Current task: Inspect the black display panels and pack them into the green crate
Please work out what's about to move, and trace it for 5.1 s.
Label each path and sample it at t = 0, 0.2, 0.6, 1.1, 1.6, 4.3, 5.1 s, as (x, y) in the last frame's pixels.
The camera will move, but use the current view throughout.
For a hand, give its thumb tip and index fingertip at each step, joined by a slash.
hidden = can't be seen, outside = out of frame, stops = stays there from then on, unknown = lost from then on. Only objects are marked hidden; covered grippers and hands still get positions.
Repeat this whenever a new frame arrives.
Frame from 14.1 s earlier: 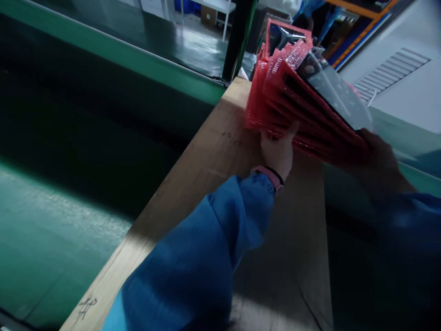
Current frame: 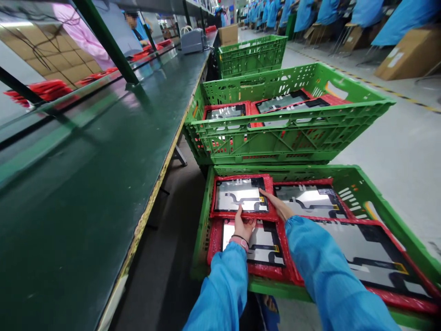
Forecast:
small stack of display panels in red bubble sleeves: (241, 196) (240, 192) (239, 192) (334, 242) hidden hidden hidden
stack of display panels in red bubble sleeves: (365, 257) (365, 257) (365, 257) (365, 257) hidden (333, 244) (342, 245)
right hand: (258, 190)/(254, 192) (257, 186)/(253, 188) (255, 184)/(253, 184) (375, 247)/(360, 226) unknown

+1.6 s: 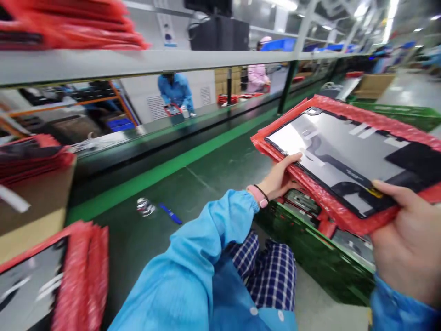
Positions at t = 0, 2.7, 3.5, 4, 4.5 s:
small stack of display panels in red bubble sleeves: (348, 161) hidden hidden hidden (209, 203)
stack of display panels in red bubble sleeves: hidden (360, 254) (366, 252) (352, 203) (287, 192)
left hand: (300, 156)/(303, 162) (343, 233)/(340, 235) (354, 228)/(353, 230) (343, 183)/(345, 176) (244, 156)/(248, 157)
right hand: (370, 181)/(388, 169) (395, 279)/(400, 278) (396, 275)/(406, 278) (370, 230)/(366, 227) (323, 197)/(300, 200)

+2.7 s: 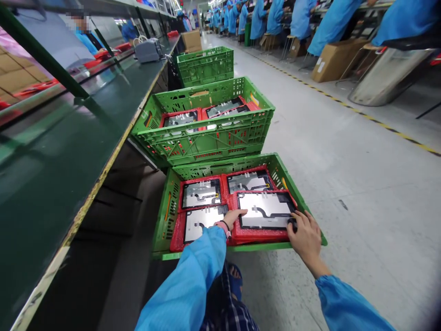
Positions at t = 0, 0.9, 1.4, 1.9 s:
stack of display panels in red bubble sleeves: (264, 212) (266, 211) (215, 212) hidden
left hand: (243, 205)/(244, 206) (245, 200)/(247, 199) (145, 247)/(157, 200) unknown
right hand: (292, 222)/(292, 214) (290, 217)/(295, 211) (255, 222)/(251, 212) unknown

